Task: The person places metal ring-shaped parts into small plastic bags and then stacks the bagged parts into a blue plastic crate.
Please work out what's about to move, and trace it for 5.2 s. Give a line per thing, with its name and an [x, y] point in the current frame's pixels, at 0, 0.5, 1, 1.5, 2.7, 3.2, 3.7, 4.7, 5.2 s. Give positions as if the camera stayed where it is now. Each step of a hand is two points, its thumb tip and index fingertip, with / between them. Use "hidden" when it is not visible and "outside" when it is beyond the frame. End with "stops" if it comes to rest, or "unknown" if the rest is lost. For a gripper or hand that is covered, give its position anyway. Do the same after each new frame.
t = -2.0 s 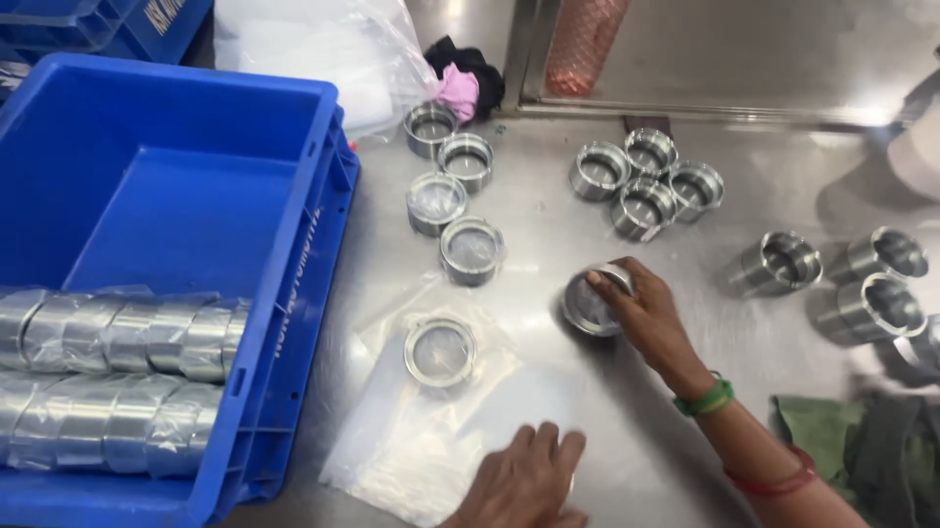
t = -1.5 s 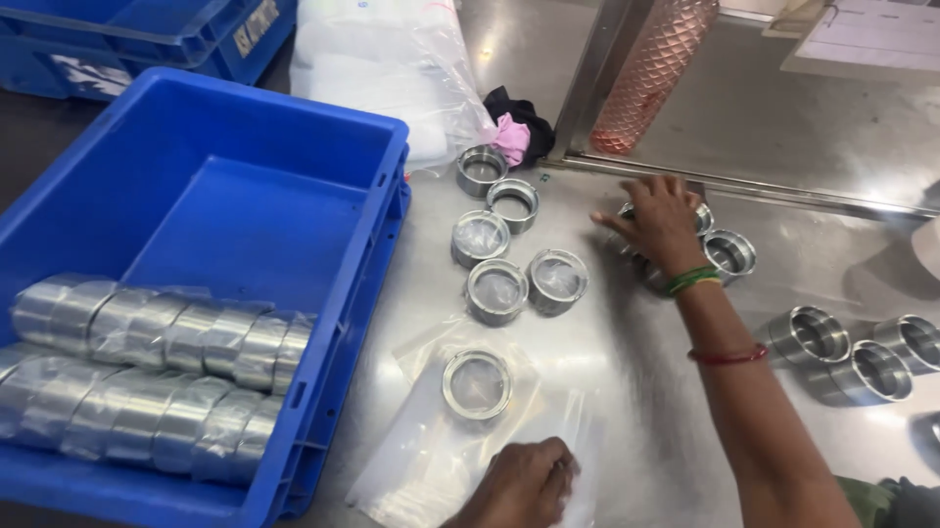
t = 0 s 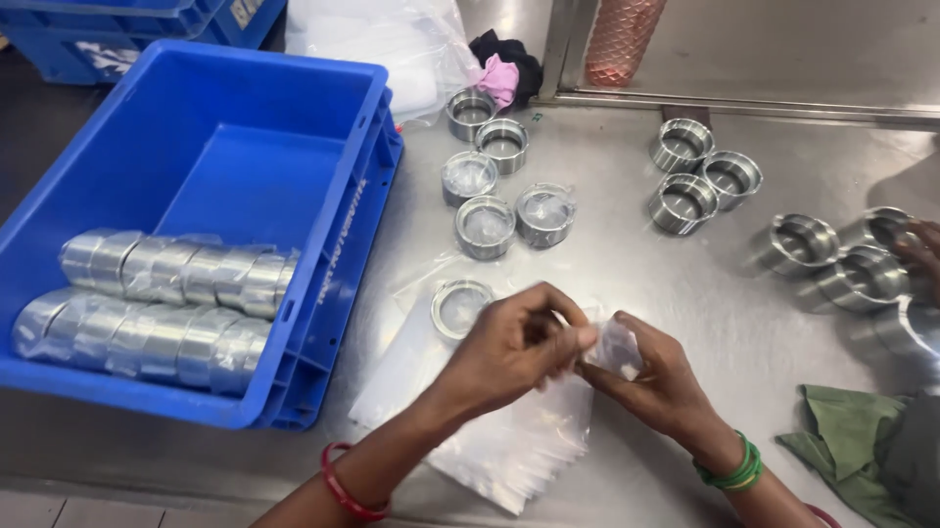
metal ring: [602, 349] [593, 322] [624, 301] [543, 173] [511, 194] stops
metal ring: [683, 204] [683, 204] [683, 204] [683, 204] [591, 366] [570, 351] [591, 339] [552, 233] [552, 233]
metal ring: [683, 145] [683, 145] [683, 145] [683, 145] [683, 145] [683, 145] [683, 145] [652, 128] [630, 280]
small clear plastic bag: [614, 346] [596, 330] [621, 302] [542, 173] [510, 191] stops
small clear plastic bag: hidden hidden hidden [571, 354] [579, 357] [616, 334] [592, 345] [551, 231] [551, 231]
left hand: [585, 328]/[579, 335] [577, 329]/[572, 299] [609, 429]/[597, 363] [589, 396]/[587, 398] [570, 320]/[555, 321] [583, 363]/[565, 307] [596, 367]/[567, 329] [556, 390]/[556, 391] [569, 367]/[561, 358]
right hand: [581, 375]/[591, 347] [616, 361]/[591, 335] [628, 266]/[645, 257] [577, 154]/[589, 159] [604, 327]/[602, 315] [609, 359]/[605, 331] [609, 391]/[603, 341] [615, 127]/[640, 103] [608, 292]/[621, 234]

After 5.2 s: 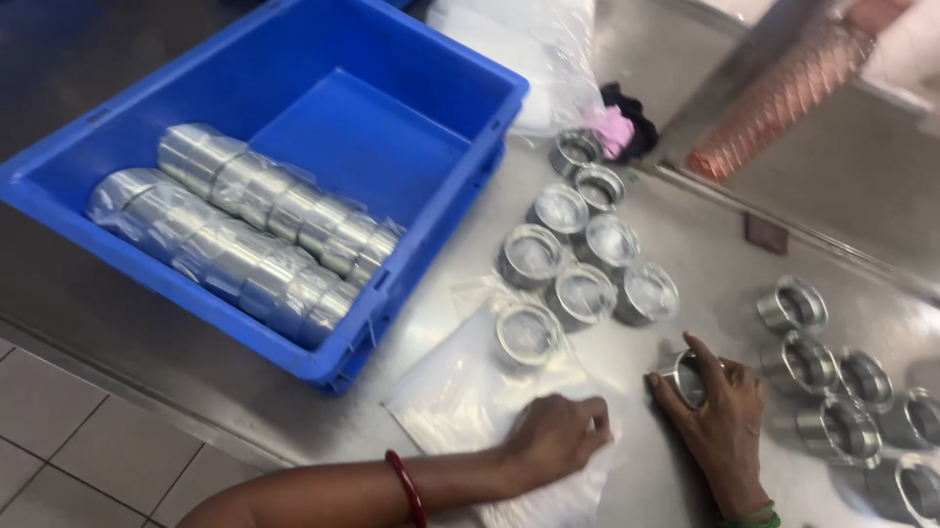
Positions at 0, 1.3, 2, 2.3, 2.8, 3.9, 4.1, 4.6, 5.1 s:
metal ring: [686, 378] [648, 433] [696, 342] [683, 273] [643, 277] stops
metal ring: [793, 307] [793, 307] [793, 307] [793, 307] [780, 318] [655, 454] [661, 471] [625, 420] [673, 402]
small clear plastic bag: [587, 455] [675, 474] [696, 342] [683, 274] [643, 274] stops
small clear plastic bag: hidden hidden hidden hidden [596, 450] [645, 453] [674, 475] [626, 440] [673, 402]
left hand: [607, 441]/[599, 427] [613, 453]/[614, 414] [627, 505]/[629, 430] [588, 503]/[590, 481] [587, 474]/[582, 461] [674, 406]/[647, 425] [703, 430]/[673, 449] [596, 442]/[595, 407] [625, 494]/[622, 412]
right hand: [661, 381]/[697, 334] [652, 459]/[650, 466] [713, 329]/[704, 339] [717, 253]/[703, 265] [760, 302]/[801, 307] [614, 463]/[640, 411] [613, 465]/[650, 421] [623, 469]/[619, 446] [681, 380]/[700, 366]

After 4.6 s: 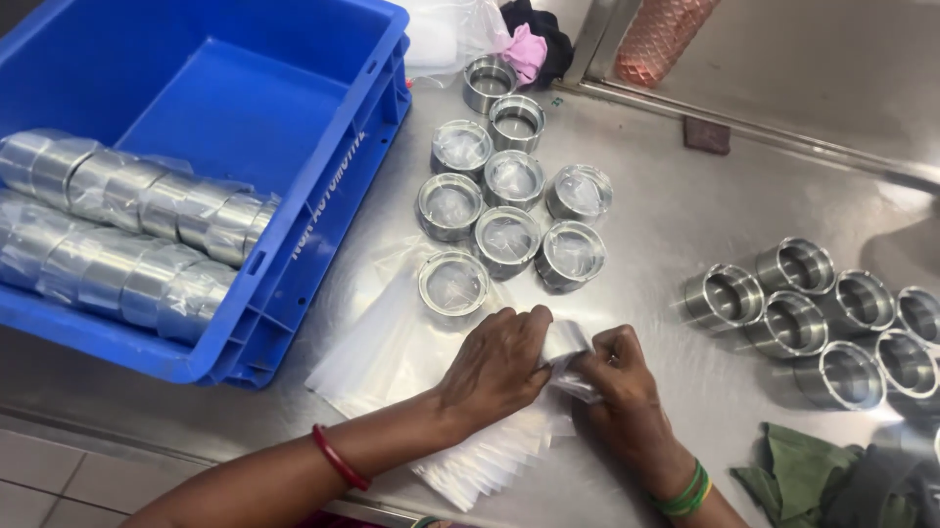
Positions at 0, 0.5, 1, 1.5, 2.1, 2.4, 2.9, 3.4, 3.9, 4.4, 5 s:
metal ring: [570, 255] [570, 255] [570, 255] [570, 255] [570, 255] [570, 255] [570, 255] [565, 263] [580, 280] [586, 281] [594, 283]
metal ring: [579, 195] [579, 195] [579, 195] [579, 195] [579, 195] [579, 195] [579, 195] [579, 195] [579, 195] [556, 193] [610, 272]
metal ring: [564, 345] [617, 319] [622, 233] [622, 233] [622, 233] [622, 233] [622, 233] [622, 233] [619, 229] [613, 333] [662, 385]
metal ring: [723, 298] [723, 298] [706, 276] [629, 367] [581, 366] [551, 364] [578, 350] [641, 310] [635, 223] [635, 331] [692, 382]
small clear plastic bag: [579, 192] [579, 192] [579, 192] [579, 192] [579, 192] [579, 192] [579, 192] [579, 192] [579, 192] [593, 228] [611, 273]
small clear plastic bag: [570, 364] [618, 319] [622, 230] [622, 230] [622, 230] [622, 230] [622, 230] [622, 230] [619, 229] [613, 333] [663, 385]
small clear plastic bag: hidden hidden [553, 364] [532, 401] [580, 372] [588, 361] [579, 356] [637, 310] [635, 223] [635, 332] [694, 384]
left hand: [544, 372]/[537, 338] [568, 414]/[559, 337] [549, 397]/[539, 397] [546, 379]/[536, 381] [590, 327]/[574, 333] [558, 382]/[558, 325] [584, 390]/[559, 341] [557, 309]/[553, 271] [574, 314]/[584, 254] [620, 257]/[625, 176] [611, 317]/[618, 256]
right hand: [574, 392]/[566, 371] [621, 296]/[643, 278] [660, 222]/[678, 232] [603, 382]/[634, 319] [542, 397]/[565, 336] [578, 391]/[581, 351] [585, 396]/[596, 335] [643, 279]/[654, 272] [614, 234]/[619, 189] [615, 356]/[622, 297] [648, 412]/[672, 368]

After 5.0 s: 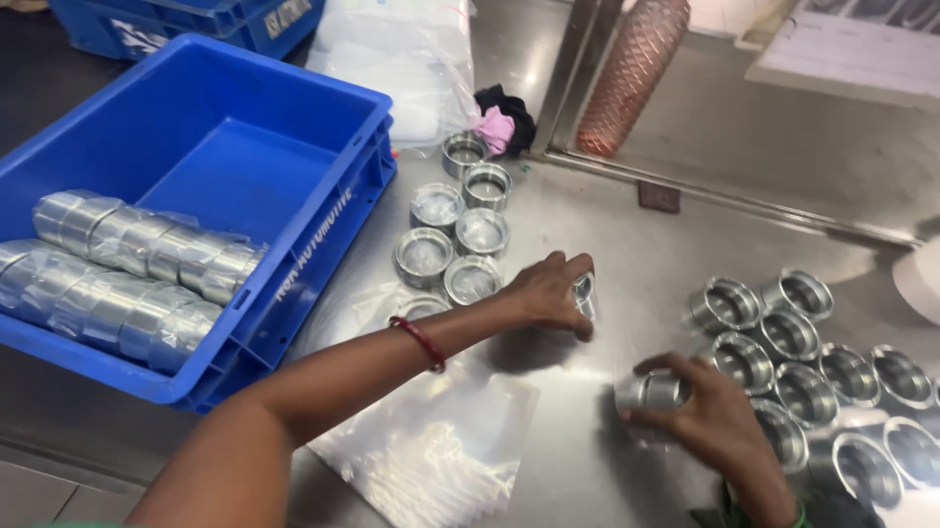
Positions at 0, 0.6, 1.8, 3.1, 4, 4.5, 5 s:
bagged metal ring: [473, 280] [473, 280] [473, 280] [505, 209] [615, 329] [665, 446] [542, 319]
metal ring: [480, 233] [480, 233] [480, 233] [480, 233] [581, 331] [640, 430] [523, 312]
metal ring: [566, 305] [597, 422] [271, 212] [230, 207] stops
metal ring: [579, 293] [582, 414] [243, 204] [202, 199] stops
metal ring: [636, 399] [610, 432] [286, 217] [257, 215] stops
metal ring: [665, 396] [630, 440] [306, 224] [281, 223] stops
bagged metal ring: [436, 207] [436, 207] hidden [424, 191] [486, 243] [593, 399] [498, 297]
bagged metal ring: [425, 257] [425, 257] [425, 257] [414, 218] [472, 263] [614, 412] [505, 305]
small clear plastic bag: [480, 230] [480, 230] [480, 230] [480, 230] [581, 331] [641, 430] [528, 310]
small clear plastic bag: [636, 399] [611, 431] hidden hidden hidden hidden hidden
small clear plastic bag: [665, 396] [631, 439] hidden hidden hidden hidden hidden
left hand: [582, 335]/[586, 279] [569, 444]/[598, 380] [264, 210]/[288, 202] [443, 261]/[423, 196] [495, 278]/[504, 222] [572, 440]/[633, 375] [493, 305]/[536, 258]
right hand: [624, 426]/[645, 383] [602, 469]/[619, 377] [274, 213]/[301, 193] [486, 213]/[494, 183] [578, 356]/[594, 306] [620, 478]/[643, 376] [513, 352]/[545, 266]

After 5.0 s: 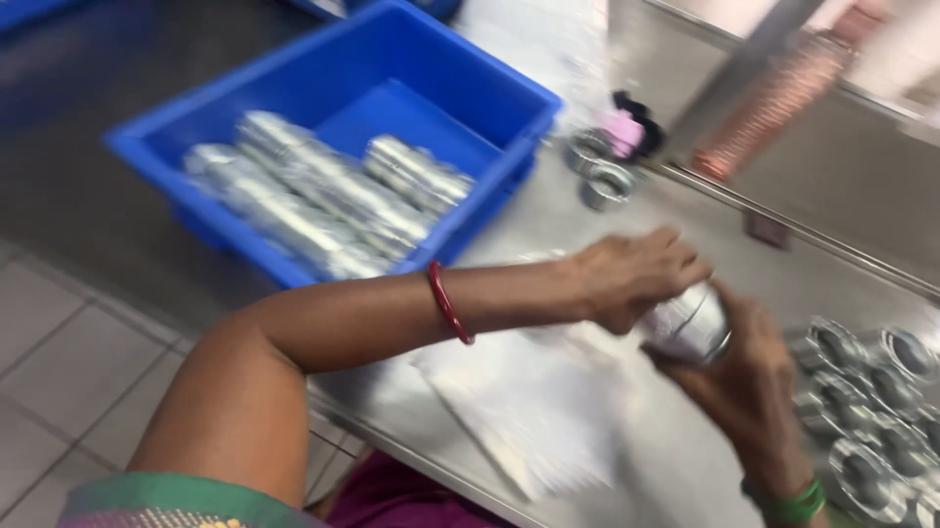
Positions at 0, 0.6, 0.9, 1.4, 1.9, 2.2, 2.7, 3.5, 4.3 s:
bagged metal ring: [696, 331] [369, 79] [365, 122] [356, 137] stops
metal ring: [681, 320] [353, 69] [351, 108] [334, 125] stops
metal ring: [607, 186] [607, 186] [607, 186] [607, 186] [607, 186] [607, 186] [646, 235] [758, 402] [767, 405]
bagged metal ring: [655, 301] [333, 56] [324, 82] [311, 118] [309, 115] stops
bagged metal ring: [667, 309] [335, 55] [328, 78] [320, 112] stops
metal ring: [543, 299] [543, 299] [543, 299] [543, 299] [543, 299] [543, 299] [543, 299] [547, 317] [534, 355]
small clear plastic bag: [681, 320] [356, 72] hidden hidden hidden hidden hidden hidden hidden
left hand: [632, 308]/[693, 273] [327, 74]/[366, 37] [340, 121]/[363, 90] [368, 101]/[374, 104] [356, 106]/[363, 106] [345, 98]/[349, 97] [537, 340]/[540, 320] [606, 487]/[614, 470] [617, 482]/[595, 460]
right hand: [648, 357]/[708, 282] [340, 112]/[381, 47] [341, 130]/[375, 87] [375, 154]/[403, 133] [398, 163]/[413, 182] [520, 107]/[518, 106] [624, 234]/[640, 212] [522, 357]/[521, 290] [710, 413]/[780, 374]

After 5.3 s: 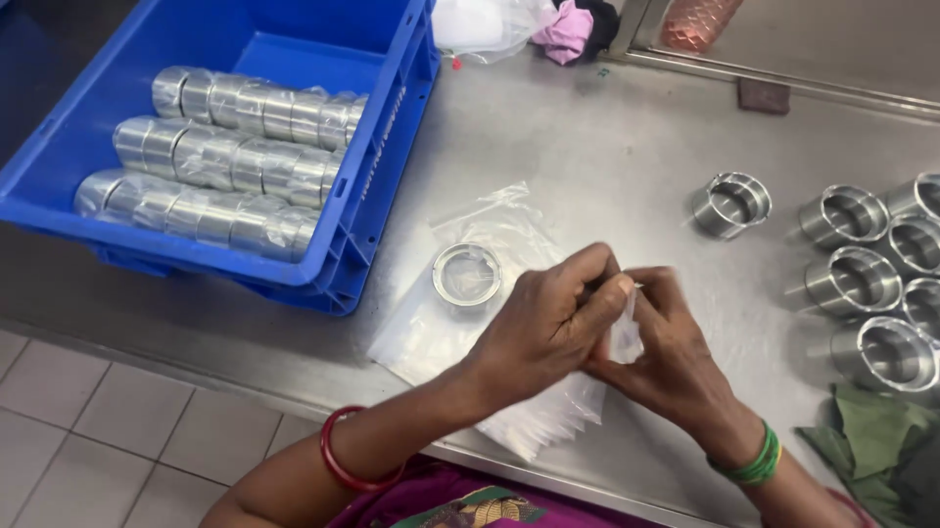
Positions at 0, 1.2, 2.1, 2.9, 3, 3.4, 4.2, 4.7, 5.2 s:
metal ring: [731, 205] [731, 205] [731, 205] [731, 205] [731, 205] [731, 205] [731, 205] [669, 229] [668, 292]
metal ring: [617, 330] [616, 299] [579, 204] stops
metal ring: [844, 217] [844, 217] [643, 299] [526, 300] [544, 292] [597, 295] [638, 293] [576, 191] [576, 191]
small clear plastic bag: [623, 326] [616, 300] [580, 202] stops
small clear plastic bag: hidden hidden [557, 342] [632, 333] [640, 329] [624, 320] [633, 292] [577, 188] [577, 188]
left hand: [627, 287]/[602, 307] [581, 405]/[583, 372] [573, 345]/[560, 348] [638, 288]/[613, 306] [644, 297]/[628, 306] [567, 303]/[581, 251] [594, 418]/[594, 363] [580, 387]/[565, 390] [579, 351]/[572, 352]
right hand: [578, 360]/[600, 296] [601, 271]/[613, 259] [606, 313]/[624, 245] [576, 360]/[605, 301] [593, 344]/[611, 304] [622, 335]/[612, 318] [644, 269]/[650, 256] [622, 181]/[653, 155] [640, 324]/[665, 256]

